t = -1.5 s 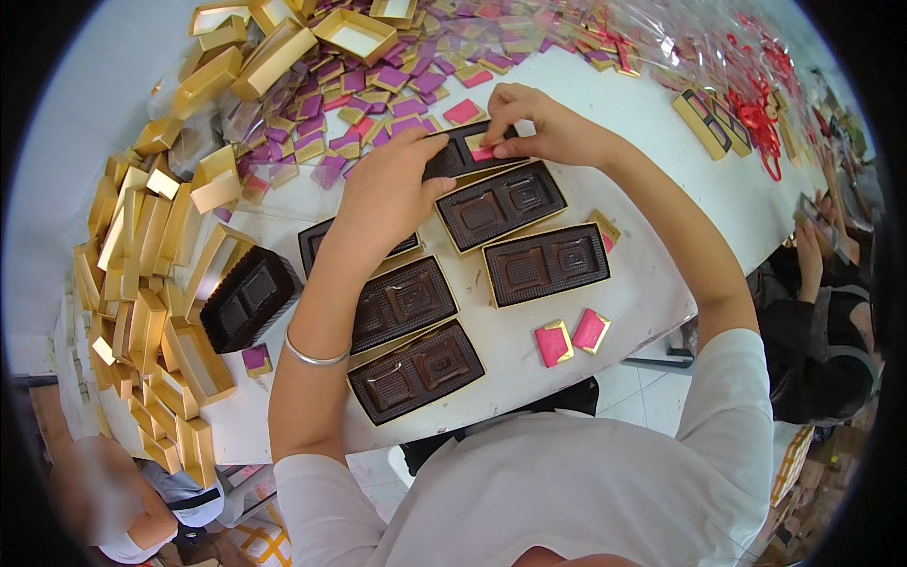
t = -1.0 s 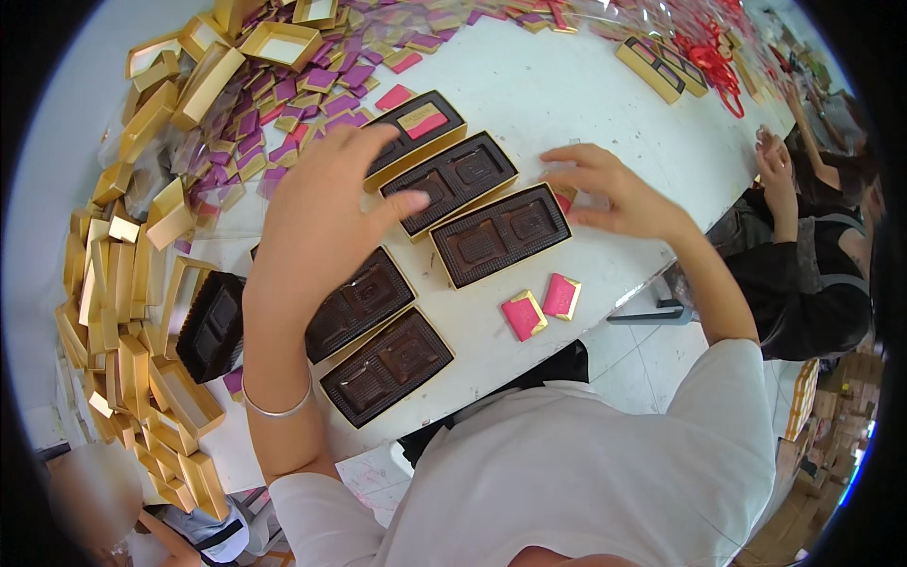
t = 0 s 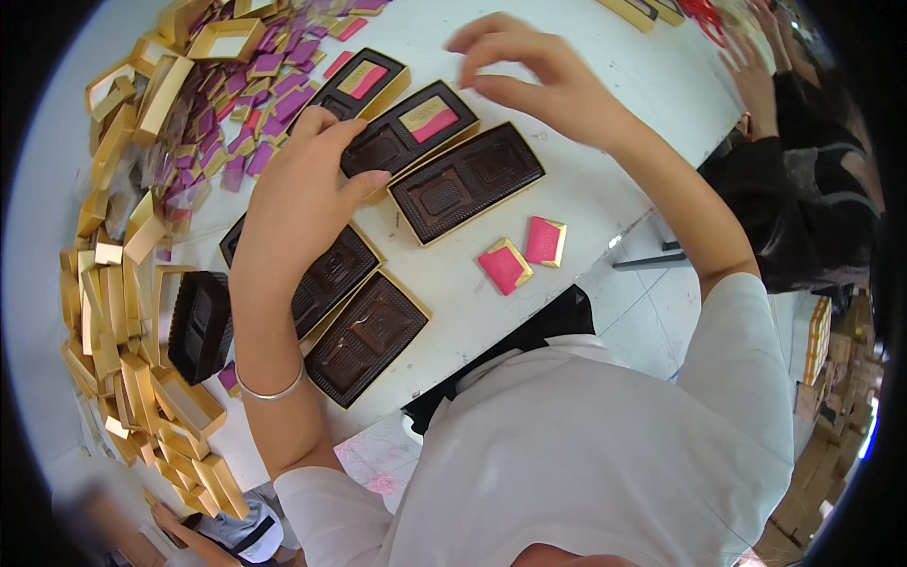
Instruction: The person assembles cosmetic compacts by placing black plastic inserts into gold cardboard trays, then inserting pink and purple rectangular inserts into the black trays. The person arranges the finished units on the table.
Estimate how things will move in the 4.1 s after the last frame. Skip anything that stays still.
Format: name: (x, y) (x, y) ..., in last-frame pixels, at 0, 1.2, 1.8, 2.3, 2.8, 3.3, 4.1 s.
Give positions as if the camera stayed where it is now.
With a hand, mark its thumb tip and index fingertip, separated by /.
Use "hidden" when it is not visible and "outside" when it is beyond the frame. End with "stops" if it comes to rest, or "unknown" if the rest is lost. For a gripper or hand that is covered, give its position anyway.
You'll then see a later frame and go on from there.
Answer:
pink and gold square: (544, 241) (470, 130) (506, 167) (486, 168) (499, 159) stops
pink and gold square: (505, 266) (505, 266) (505, 266) (505, 266) (505, 266) (462, 228) (260, 202)
left hand: (374, 179)/(356, 127) (478, 169)/(462, 137) (431, 246)/(431, 199) (429, 247)/(415, 220) (432, 231)/(422, 189) (373, 269)/(363, 191) (233, 202)/(214, 176)
right hand: (473, 108)/(468, 95) (454, 168)/(451, 103) (523, 187)/(512, 163) (503, 168)/(483, 152) (533, 262)/(527, 205) (471, 206)/(452, 194) (305, 196)/(274, 191)

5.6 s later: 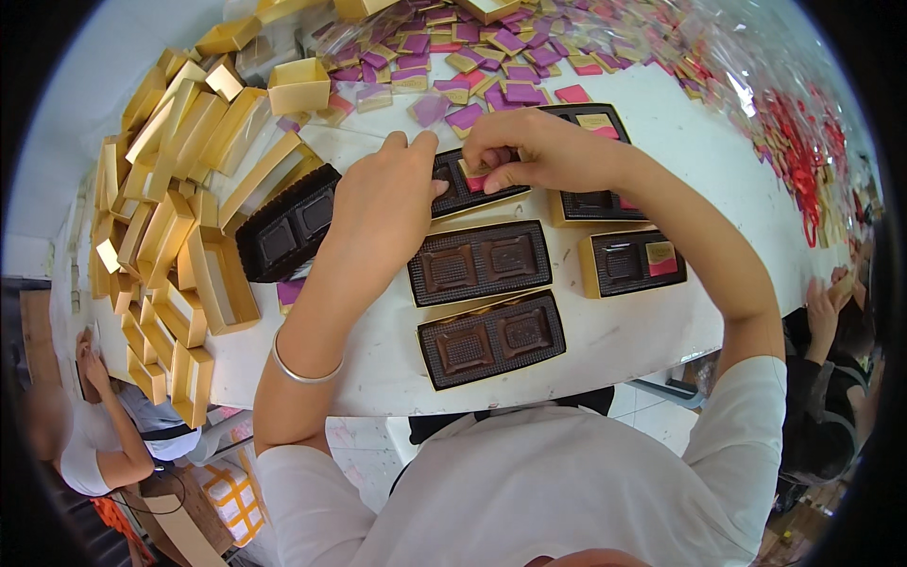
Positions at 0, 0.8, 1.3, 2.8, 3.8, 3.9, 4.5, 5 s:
gold box with black insert: (584, 123) (584, 123) (584, 123) (584, 123) (584, 123) (584, 123) (584, 123) (626, 113)
gold box with black insert: (598, 204) (598, 204) (598, 204) (598, 204) (598, 204) (598, 204) (598, 204) (618, 193)
gold box with black insert: (461, 184) (474, 184) (544, 173) stops
pink and gold square: (475, 174) (495, 173) (569, 162) stops
pink and gold square: (572, 95) (572, 95) (561, 95) (602, 240) stops
pink and gold square: hidden hidden hidden hidden (567, 343) (566, 338) (546, 329) (621, 330)
left hand: (436, 189)/(421, 164) (435, 190)/(423, 168) (451, 159)/(433, 135) (513, 337)/(500, 242) (539, 308)/(538, 231) (530, 314)/(529, 231) (513, 361)/(520, 280) (576, 331)/(576, 240)
right hand: (487, 191)/(484, 178) (480, 156)/(490, 155) (592, 83)/(583, 67) (550, 89)/(560, 72) (594, 335)/(583, 328) (596, 342)/(583, 331) (557, 340)/(552, 339) (580, 147)/(575, 106)

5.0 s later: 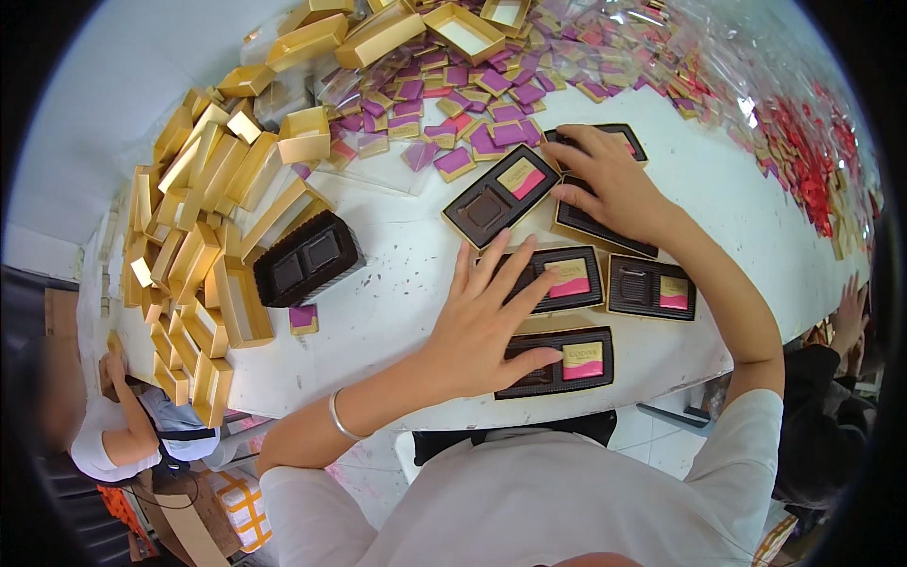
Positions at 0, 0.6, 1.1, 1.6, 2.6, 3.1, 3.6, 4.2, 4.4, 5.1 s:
gold box with black insert: (602, 145) (643, 172) stops
gold box with black insert: (602, 224) (664, 235) stops
bunch of purple and gold squares: hidden hidden hidden (495, 101) (530, 137) (555, 161) (548, 160) (541, 153) (566, 179) (579, 223)
purple and gold square: hidden hidden hidden hidden (594, 84) (632, 136) (648, 159) (625, 173) (634, 170) (634, 170)
left hand: (553, 359)/(553, 273) (527, 217)/(521, 179) (498, 164)/(482, 112) (487, 67)/(495, 76) (537, 79)/(563, 101) (600, 120)/(599, 147) (589, 134)/(589, 139) (570, 102)/(585, 124) (602, 126)/(608, 171) (639, 186)/(631, 213)
right hand: (560, 183)/(554, 142) (572, 142)/(556, 87) (522, 115)/(517, 74) (478, 75)/(474, 87) (602, 68)/(587, 64) (655, 160)/(648, 129) (661, 178)/(656, 159) (632, 176)/(625, 168) (633, 180)/(625, 147) (661, 215)/(651, 192)

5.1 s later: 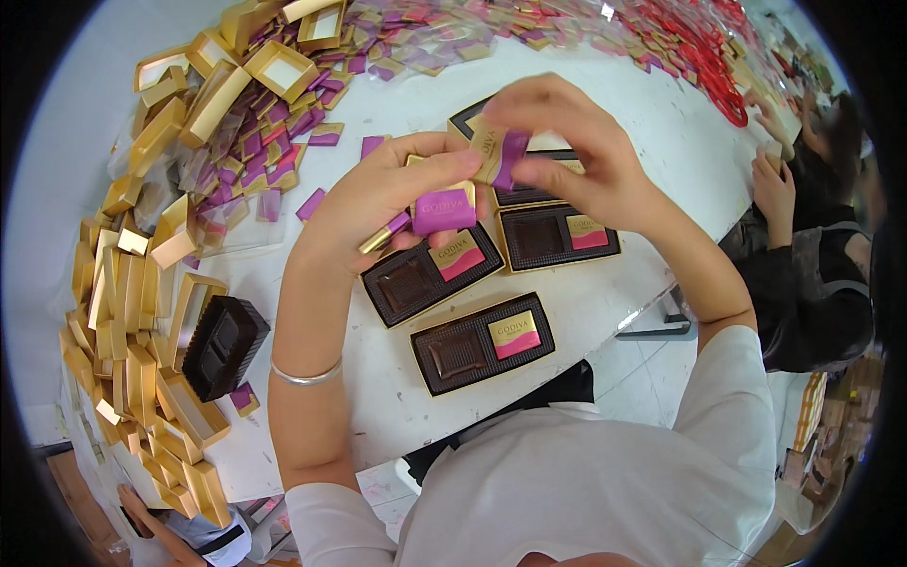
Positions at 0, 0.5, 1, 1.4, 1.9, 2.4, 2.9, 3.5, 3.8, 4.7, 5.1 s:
bunch of purple and gold squares: (428, 210) (388, 180) (427, 185) (442, 205) (468, 255) (400, 184) (433, 252) (365, 307) (308, 237) (312, 276) (306, 308)
purple and gold square: (497, 153) (516, 186) (523, 176) stops
purple and gold square: hidden (407, 168) (444, 174) (507, 151) (582, 244) (527, 239) (538, 236) stops
purple and gold square: hidden hidden hidden hidden hidden (413, 175) (451, 238) (399, 247) (363, 225) hidden hidden
purple and gold square: hidden hidden hidden hidden hidden hidden hidden hidden hidden (315, 270) (332, 287)
left hand: (475, 142)/(485, 173) (398, 91)/(433, 130) (414, 91)/(469, 138) (472, 115)/(497, 164) (525, 186)/(523, 223) (417, 91)/(448, 146) (443, 140)/(485, 212) (360, 221)/(395, 248) (327, 222)/(330, 213) (229, 184)/(347, 193) (269, 191)/(382, 224)
right hand: (513, 161)/(490, 142) (533, 198)/(523, 184) (515, 171)/(506, 152) (530, 154)/(509, 146) (585, 239)/(572, 210) (543, 248)/(542, 241) (508, 263)/(486, 248) (417, 283)/(401, 251) (379, 231)/(366, 225) (335, 281)/(305, 256) (384, 287)/(364, 282)

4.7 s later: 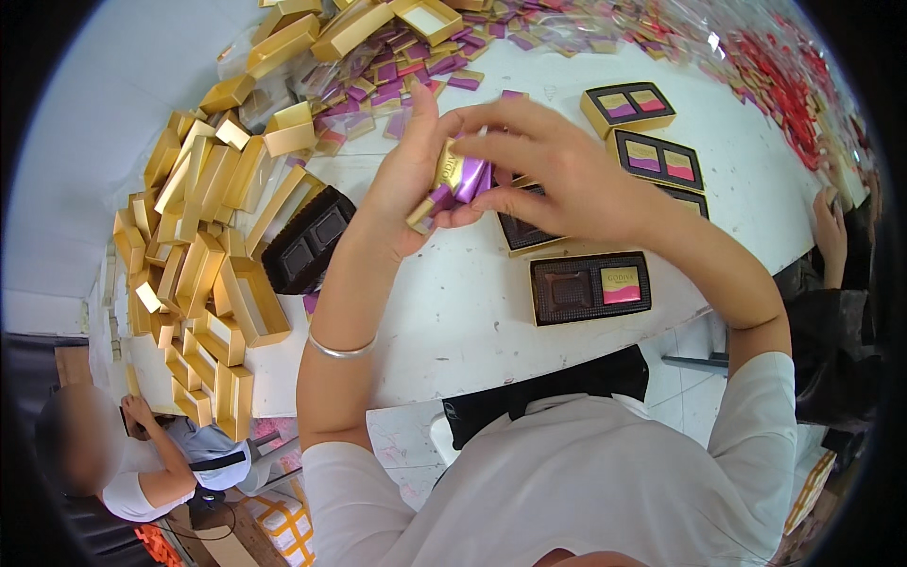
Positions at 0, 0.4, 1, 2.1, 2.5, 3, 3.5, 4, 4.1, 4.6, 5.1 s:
gold box with black insert: (628, 106) (628, 106) (628, 106) (628, 106) (628, 106) (628, 106) (628, 106) (684, 77) (689, 75) stops
gold box with black insert: (656, 160) (656, 160) (656, 160) (656, 160) (656, 160) (656, 160) (656, 160) (739, 130) (756, 130) (785, 130) (779, 128)
gold box with black insert: (683, 203) (683, 203) (683, 203) (683, 203) (683, 203) (683, 203) (683, 203) (744, 162) (754, 162) (783, 154) (779, 154)
gold box with black insert: (520, 150) (520, 150) (520, 150) (520, 150) (520, 150) (520, 150) (520, 150) (672, 119) (690, 115) (725, 115) (725, 115)
gold box with black insert: (539, 224) (539, 224) (539, 224) (539, 224) (539, 224) (539, 224) (539, 224) (676, 161) (696, 154) (734, 152) (734, 152)
gold box with black insert: (590, 288) (590, 288) (590, 288) (590, 288) (590, 288) (590, 288) (590, 288) (708, 212) (729, 204) (752, 191) (757, 195)
bunch of purple and gold squares: (451, 184) (436, 213) (427, 165) (508, 302) hidden hidden hidden hidden hidden hidden hidden
purple and gold square: (465, 173) (477, 193) (527, 220) (529, 215) (530, 213) (530, 213) (530, 213) (530, 213) (530, 213) hidden hidden
purple and gold square: hidden hidden (444, 151) (537, 294) (556, 307) (552, 286) (580, 295) (580, 295) (580, 295) hidden hidden
left hand: (404, 73)/(496, 125) (440, 92)/(524, 159) (439, 107)/(477, 111) (564, 191)/(582, 224) (504, 218)/(513, 166) (518, 297)/(495, 185) (520, 283)/(483, 172) (674, 192)/(636, 122) (701, 178)/(665, 116) (703, 137)/(684, 127) (389, 294)/(398, 281)
right hand: (486, 186)/(467, 153) (520, 210)/(508, 197) (537, 232)/(543, 223) (565, 322)/(552, 309) (560, 328)/(554, 312) (562, 301)/(559, 300) (604, 254)/(602, 207) (704, 180)/(713, 135) (721, 173)/(731, 133) (738, 178)/(750, 143) (484, 275)/(440, 231)

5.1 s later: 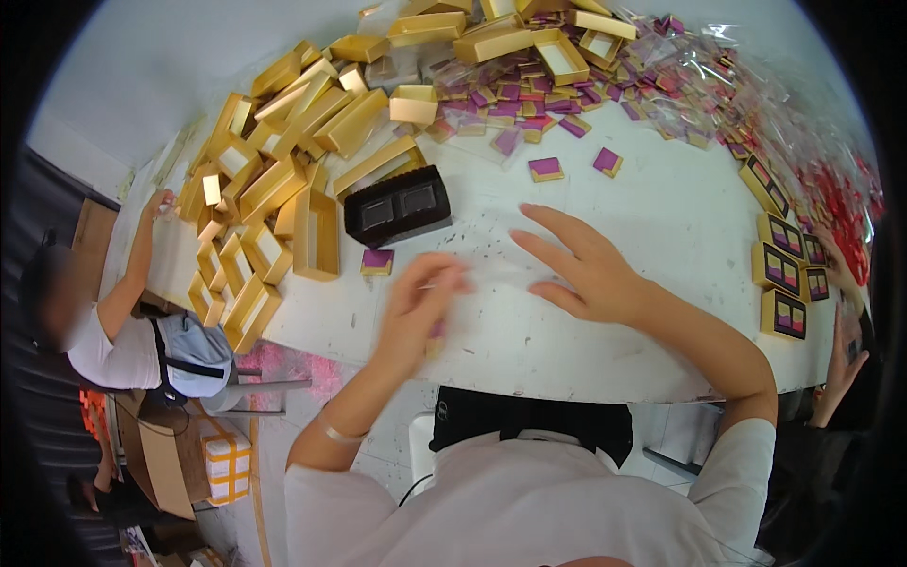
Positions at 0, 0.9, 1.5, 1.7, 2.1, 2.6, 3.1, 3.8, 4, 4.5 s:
purple and gold square: (434, 336) (329, 309) stops
empty gold cardboard tray: (316, 234) (316, 234) (256, 233) (546, 179) (671, 257) (709, 252) (683, 176) stops
empty gold cardboard tray: (265, 252) (265, 252) (266, 254) (272, 246) (373, 266) (633, 270) (661, 221) (657, 225) (665, 225) (687, 228)
empty gold cardboard tray: (235, 265) (235, 265) (231, 267) (234, 253) (319, 263) (589, 242) (588, 260) (681, 277) (684, 276) (700, 281)
empty gold cardboard tray: (251, 315) (251, 315) (245, 314) (245, 304) (335, 352) (538, 323) (505, 323) (575, 255) (558, 262) (604, 192)
left hand: (450, 274)/(462, 267) (266, 313)/(231, 292) (294, 299)/(276, 271) (287, 288)/(271, 271) (354, 363)/(343, 330) (591, 354)/(621, 286) (543, 385)/(585, 327) (596, 348)/(646, 324) (574, 316)/(610, 282) (633, 195)/(636, 153)
right hand: (534, 292)/(515, 239) (405, 260)/(380, 228) (320, 266)/(293, 267) (594, 265)/(563, 248) (678, 330)/(672, 318) (669, 292)/(681, 241) (674, 208)/(646, 179) (658, 255)/(654, 218) (667, 258)/(672, 235) (669, 276)/(674, 239)

